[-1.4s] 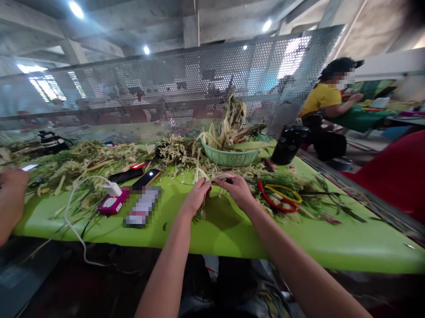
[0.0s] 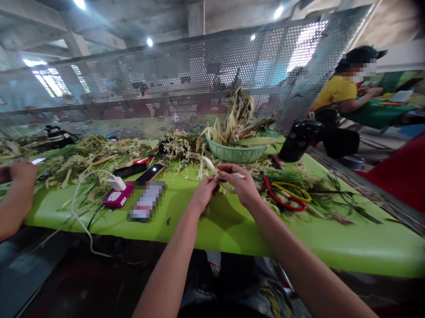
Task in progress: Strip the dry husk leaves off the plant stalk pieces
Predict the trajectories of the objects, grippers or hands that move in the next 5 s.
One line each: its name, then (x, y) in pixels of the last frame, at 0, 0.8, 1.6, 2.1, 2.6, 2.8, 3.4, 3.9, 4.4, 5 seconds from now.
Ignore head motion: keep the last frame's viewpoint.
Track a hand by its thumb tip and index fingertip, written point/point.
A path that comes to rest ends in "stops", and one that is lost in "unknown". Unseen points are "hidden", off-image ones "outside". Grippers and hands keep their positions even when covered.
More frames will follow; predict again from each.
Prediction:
plant stalk piece with dry husk leaves: (218, 176) (216, 177) (219, 175) (219, 176) (215, 172) (215, 169) (211, 166) (215, 168) (209, 167) (207, 169)
left hand: (220, 177)/(220, 185) (215, 176)/(215, 177) (224, 182)/(222, 177) (225, 183)/(224, 175) (221, 175)/(216, 171) (218, 168)/(217, 168) (213, 165)/(214, 167) (219, 170)/(219, 173) (211, 165)/(211, 166) (210, 165)/(209, 168)
right hand: (221, 173)/(220, 170) (218, 177)/(220, 178) (222, 174)/(222, 175) (223, 173)/(224, 173) (218, 174)/(219, 174) (219, 169)/(219, 170) (216, 166)/(217, 169) (217, 165)/(219, 167) (217, 169)/(219, 170) (211, 178)/(206, 180)

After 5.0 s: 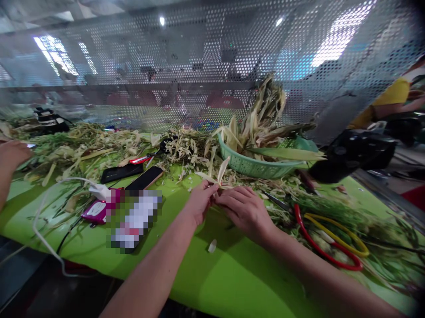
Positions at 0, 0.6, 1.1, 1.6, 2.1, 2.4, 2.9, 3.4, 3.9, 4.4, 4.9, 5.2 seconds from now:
plant stalk piece with dry husk leaves: (218, 187) (225, 186) (221, 188) (230, 191) (227, 188) (226, 188) (225, 193) (230, 189) (232, 191) stops
left hand: (223, 184)/(219, 185) (232, 189)/(228, 188) (225, 187)/(222, 189) (236, 200)/(235, 195) (230, 190)/(230, 191) (228, 190)/(229, 192) (232, 197)/(234, 200) (232, 187)/(235, 200) (232, 190)/(236, 197) (226, 190)/(229, 193) (226, 196)/(227, 192) (229, 192)/(228, 192)
right hand: (222, 203)/(215, 203) (231, 187)/(232, 187) (232, 196)/(227, 189) (235, 192)/(235, 190) (235, 190)/(237, 191) (238, 186)/(234, 186) (235, 193)/(230, 192) (236, 192)/(232, 191) (242, 185)/(240, 185) (234, 191)/(234, 193) (238, 191)/(236, 191) (238, 189)/(238, 190)

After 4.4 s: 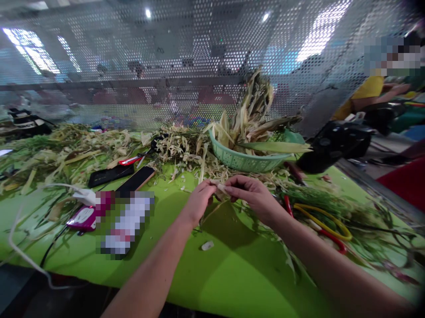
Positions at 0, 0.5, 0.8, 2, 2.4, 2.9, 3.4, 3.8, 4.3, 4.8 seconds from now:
right hand: (225, 188)/(226, 189) (229, 187)/(228, 187) (230, 185)/(230, 186) (229, 189)/(227, 190) (231, 190)/(229, 190) (229, 189)/(227, 187) (227, 190)/(215, 184) (225, 197)/(217, 187) (229, 192)/(222, 185) (232, 192)/(223, 186)

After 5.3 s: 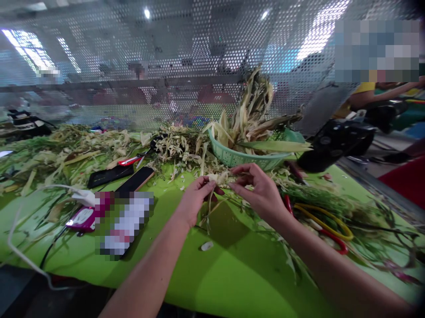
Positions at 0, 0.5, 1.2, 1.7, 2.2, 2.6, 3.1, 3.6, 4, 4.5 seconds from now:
right hand: (231, 183)/(233, 174) (225, 187)/(224, 188) (222, 187)/(225, 192) (221, 186)/(224, 192) (221, 184)/(220, 188) (219, 183)/(220, 188) (220, 183)/(222, 188) (220, 186)/(221, 190) (219, 188)/(219, 188) (217, 189)/(219, 188)

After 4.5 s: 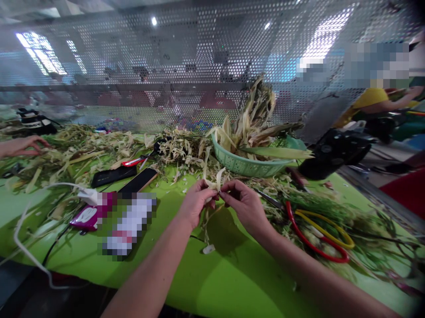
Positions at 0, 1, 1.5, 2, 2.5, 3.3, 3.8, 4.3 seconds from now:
left hand: (220, 192)/(215, 187) (219, 186)/(219, 188) (223, 188)/(220, 188) (224, 187)/(223, 191) (221, 184)/(221, 188) stops
right hand: (220, 193)/(222, 192) (223, 190)/(224, 194) (223, 189)/(223, 195) (224, 193)/(225, 197) (225, 191)/(227, 195) (226, 191)/(226, 196) (225, 192)/(224, 192) (227, 188)/(227, 193)

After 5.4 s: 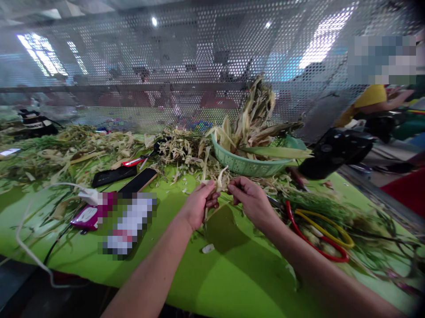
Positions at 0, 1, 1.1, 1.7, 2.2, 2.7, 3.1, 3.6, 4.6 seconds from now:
plant stalk piece with dry husk leaves: (218, 188) (221, 193) (222, 194) (230, 195) (217, 187) stops
left hand: (217, 181)/(215, 190) (233, 199)/(234, 206) (234, 201)/(235, 206) (229, 193)/(237, 203) (217, 181)/(221, 180) (220, 183)/(225, 182) (224, 188)/(225, 186) (220, 185)/(222, 183) (216, 182)/(223, 187)
right hand: (228, 186)/(230, 190) (226, 192)/(224, 191) (224, 195)/(225, 194) (234, 179)/(232, 180) (229, 185)/(232, 187) (223, 195)/(228, 198) (223, 196)/(224, 194) (222, 196)/(226, 198) (226, 189)/(227, 193)

